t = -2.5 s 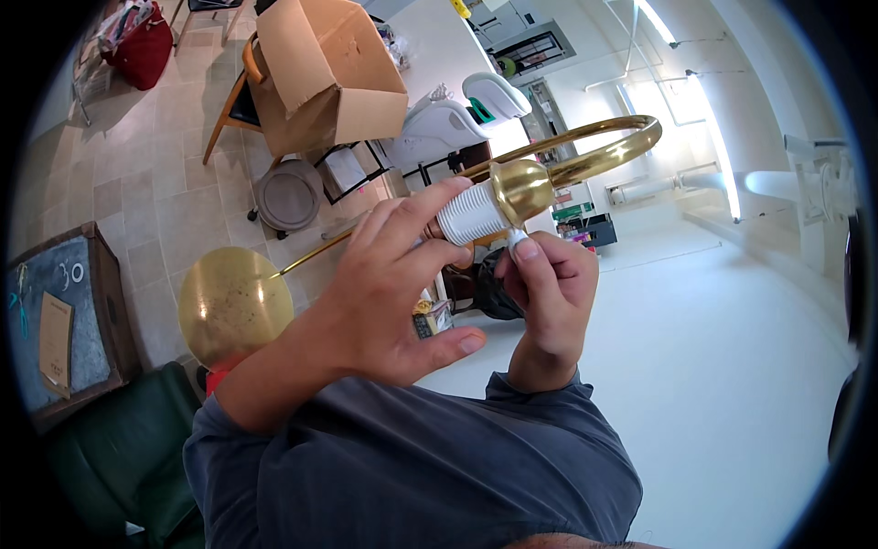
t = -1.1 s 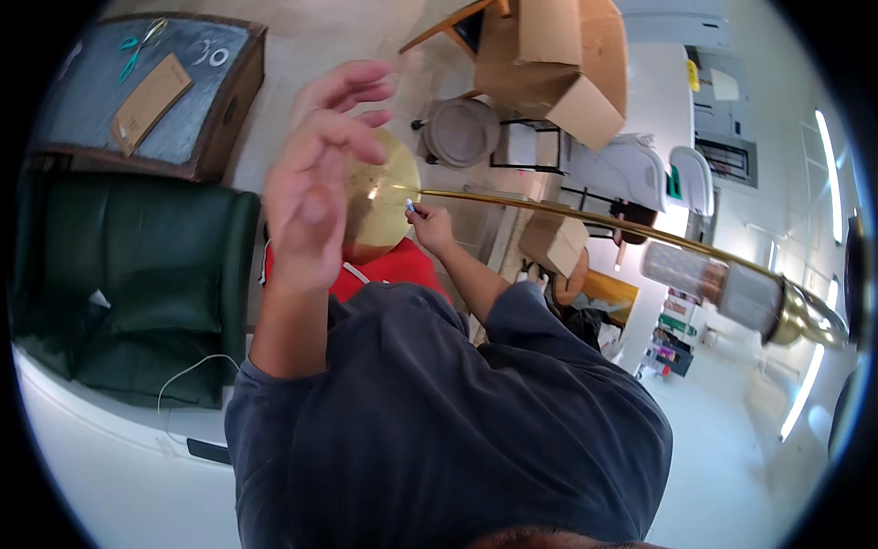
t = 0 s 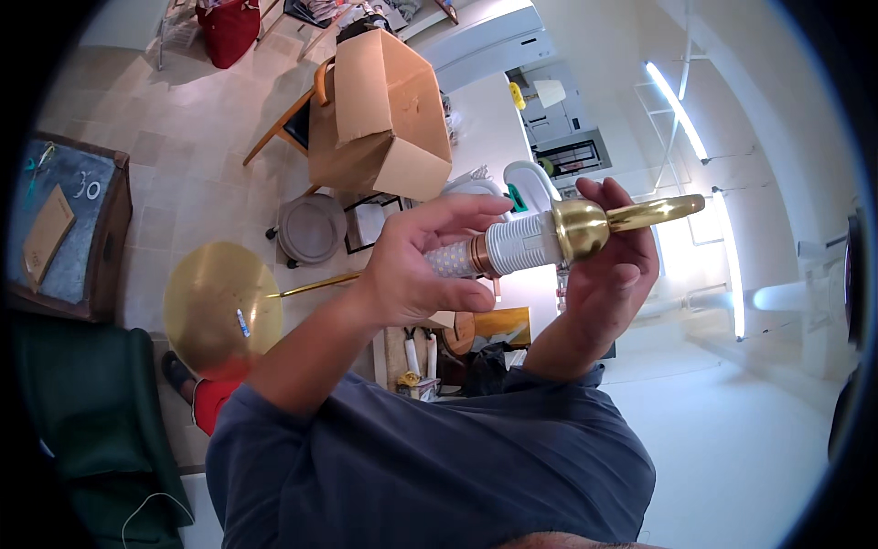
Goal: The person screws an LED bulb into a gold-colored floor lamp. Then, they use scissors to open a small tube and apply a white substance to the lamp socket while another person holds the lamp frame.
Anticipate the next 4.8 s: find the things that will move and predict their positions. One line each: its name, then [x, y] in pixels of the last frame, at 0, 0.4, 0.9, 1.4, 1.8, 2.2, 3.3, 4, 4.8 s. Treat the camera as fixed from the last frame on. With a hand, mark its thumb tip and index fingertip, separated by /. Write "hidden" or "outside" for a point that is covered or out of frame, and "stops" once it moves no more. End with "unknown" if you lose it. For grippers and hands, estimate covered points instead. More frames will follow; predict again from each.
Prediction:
gold floor lamp: [582, 229] [578, 227] [568, 223] [557, 210] [541, 198] [527, 193] [536, 184] [521, 186] [522, 191]
LED bulb with white threaded socket: [483, 255] [496, 252] [497, 249] [494, 239] [496, 237] [489, 233] [492, 231] [496, 240] [494, 241]
left hand: [487, 314]/[502, 203] [526, 326]/[516, 222] [537, 336]/[523, 220] [540, 346]/[524, 208] [525, 344]/[499, 208] [473, 277]/[479, 230] [485, 269]/[494, 225] [492, 289]/[498, 233] [479, 299]/[479, 224]
right hand: [637, 281]/[613, 180] [613, 271]/[608, 198] [610, 276]/[607, 205] [606, 261]/[602, 188] [550, 283]/[559, 192] [559, 301]/[565, 172] [587, 334]/[580, 178] [629, 305]/[617, 200] [629, 305]/[625, 195]

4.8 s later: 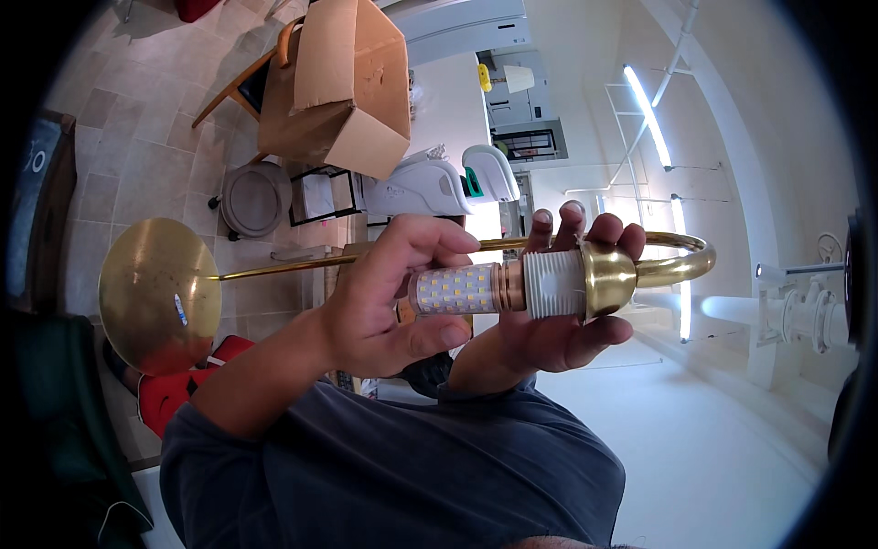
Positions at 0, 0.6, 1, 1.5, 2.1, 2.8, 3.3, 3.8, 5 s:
gold floor lamp: [609, 279] [607, 278] [594, 279] [460, 247] [603, 273] [622, 293] [621, 300] [630, 304] [644, 283]
LED bulb with white threaded socket: [503, 287] [503, 287] [491, 286] [443, 297] [471, 292] [489, 302] [480, 309] [493, 314] [463, 294]
left hand: [465, 341]/[467, 242] [465, 338]/[462, 238] [495, 347]/[510, 208] [663, 349]/[676, 155] [597, 321]/[593, 167] [598, 335]/[622, 182] [596, 344]/[622, 192] [607, 357]/[646, 173] [629, 342]/[665, 139]
right hand: [626, 352]/[639, 232] [572, 366]/[582, 192] [568, 381]/[560, 191] [454, 333]/[427, 182] [502, 373]/[510, 238] [518, 365]/[530, 276] [515, 381]/[515, 294] [510, 383]/[509, 246] [483, 370]/[493, 248]

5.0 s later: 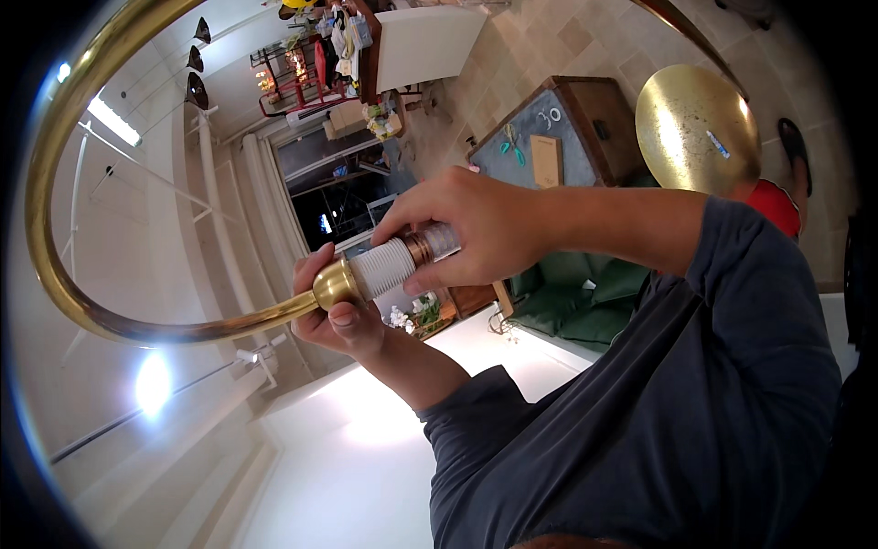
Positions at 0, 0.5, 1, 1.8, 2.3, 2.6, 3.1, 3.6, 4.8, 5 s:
gold floor lamp: [336, 285] [333, 287] [349, 278] [356, 286] [358, 292] [355, 285] [349, 280] [337, 285] [330, 277] [325, 279]
LED bulb with white threaded socket: [413, 250] [410, 256] [406, 252] [402, 265] [391, 286] [388, 268] [380, 275] [408, 247] [373, 266] [368, 267]
left hand: [340, 323]/[321, 250] [304, 331]/[301, 263] [272, 357]/[277, 274] [280, 360]/[278, 283] [299, 367]/[290, 295] [299, 351]/[293, 280] [296, 350]/[297, 275] [290, 349]/[291, 267] [297, 333]/[306, 261] [303, 328]/[304, 266]
right hand: [423, 288]/[388, 241] [424, 289]/[391, 242] [417, 282]/[390, 252] [409, 291]/[394, 269] [400, 306]/[402, 293] [396, 297]/[405, 287] [392, 287]/[376, 257] [411, 277]/[391, 250] [392, 290]/[365, 245] [392, 288]/[364, 244]

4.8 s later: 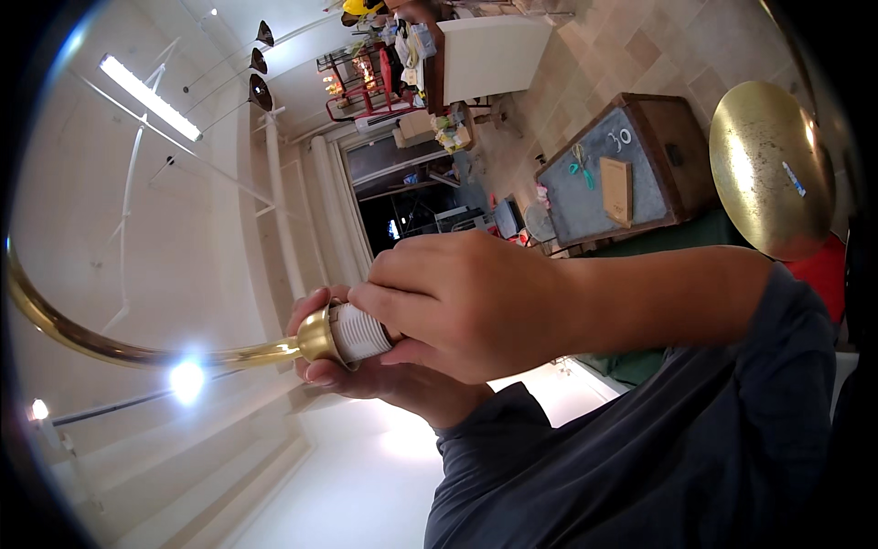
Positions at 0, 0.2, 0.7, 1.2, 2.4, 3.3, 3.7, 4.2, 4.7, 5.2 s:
gold floor lamp: [317, 338] [317, 336] [324, 330] [329, 332] [350, 338] [459, 198] stops
LED bulb with white threaded socket: [370, 331] [363, 331] [383, 304] [387, 306] [394, 315] [409, 318] stops
left hand: [288, 385]/[315, 300] [297, 378]/[314, 304] [321, 369]/[318, 285] [318, 378]/[325, 282] [316, 401]/[325, 296] [589, 282]/[596, 266] [821, 173]/[815, 176] [820, 158]/[808, 166] unknown
right hand: [400, 353]/[368, 299] [403, 348]/[366, 299] [379, 337]/[387, 313] [395, 349]/[394, 297] [409, 372]/[395, 303] [707, 81]/[706, 79] unknown

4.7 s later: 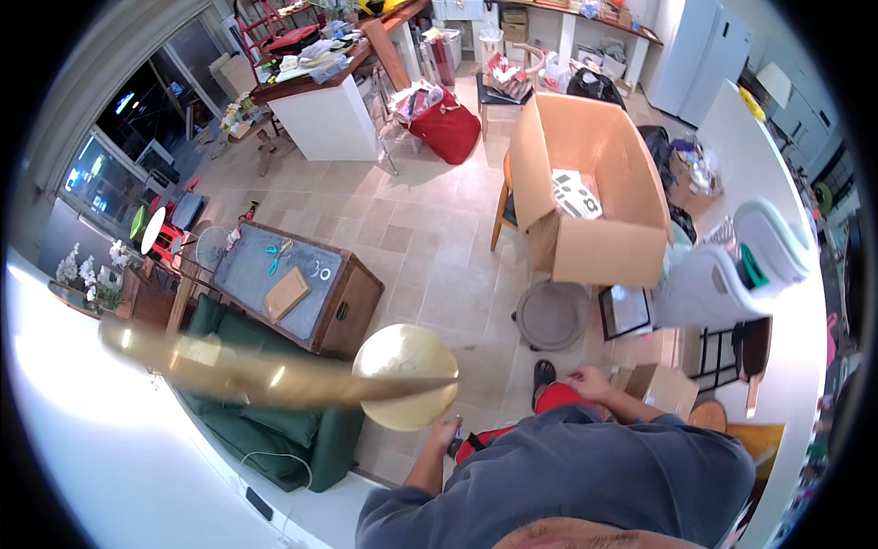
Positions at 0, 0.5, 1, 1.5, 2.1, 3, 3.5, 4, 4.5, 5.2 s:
small blue and white glue tube: [454, 442] [604, 214] [542, 152] [400, 82] [311, 73] [246, 116] [239, 152] [218, 179] [226, 182] [233, 183]
teal-handled scissors: [276, 255] [276, 255] [276, 255] [276, 255] [276, 255] [276, 255] [276, 255] [285, 268] [279, 268] [294, 270]
left hand: [461, 418]/[460, 424] [598, 261]/[598, 242] [481, 187]/[483, 181] [361, 163]/[360, 161] [292, 138]/[292, 139] [288, 204]/[290, 209] [282, 266]/[283, 268] [294, 276]/[292, 276] [290, 274]/[283, 271] [304, 276]/[301, 282]
right hand: [569, 385]/[570, 379] [594, 240]/[584, 237] [555, 176]/[551, 182] [418, 104]/[417, 110] [320, 77]/[320, 83] [251, 120]/[253, 124] [249, 150]/[250, 155] [229, 177]/[231, 180] [235, 180]/[239, 183] [241, 181]/[245, 184]

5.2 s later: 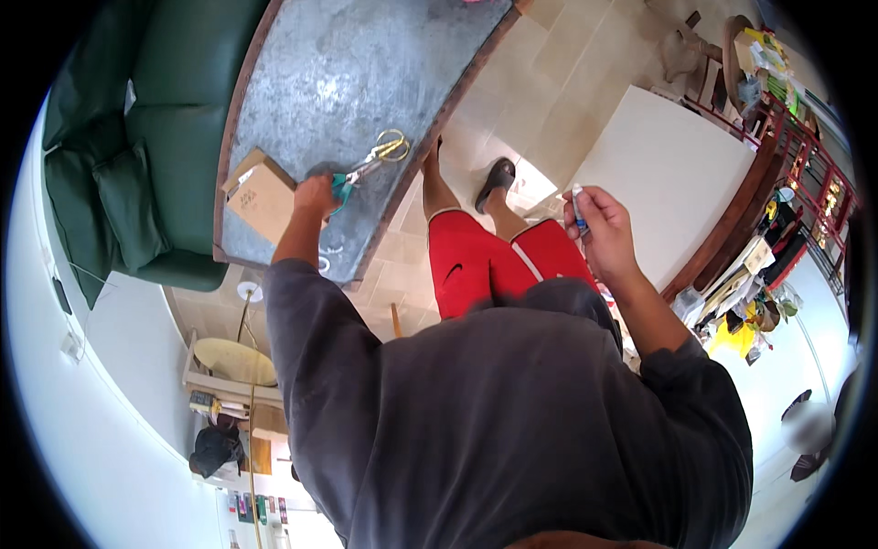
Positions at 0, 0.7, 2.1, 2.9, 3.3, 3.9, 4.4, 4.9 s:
small blue and white glue tube: [579, 210] [674, 227] [761, 279] [754, 317] [732, 254] [738, 263] stops
teal-handled scissors: [344, 183] [472, 191] [787, 254] [781, 247] [783, 255] [757, 254] stops
white tissue sheet: hidden hidden [764, 270] [768, 290] [739, 250] [746, 257] stops
left hand: [334, 201]/[328, 186] [459, 200]/[448, 195] [777, 255]/[776, 251] [774, 254]/[771, 252] [776, 255]/[771, 250] [756, 243]/[756, 234] stops
right hand: [580, 198]/[564, 203] [676, 234]/[662, 230] [763, 275]/[762, 277] [762, 300]/[757, 308] [732, 253]/[732, 253] [738, 266]/[737, 261] [741, 261]/[740, 256] [741, 260]/[740, 254]

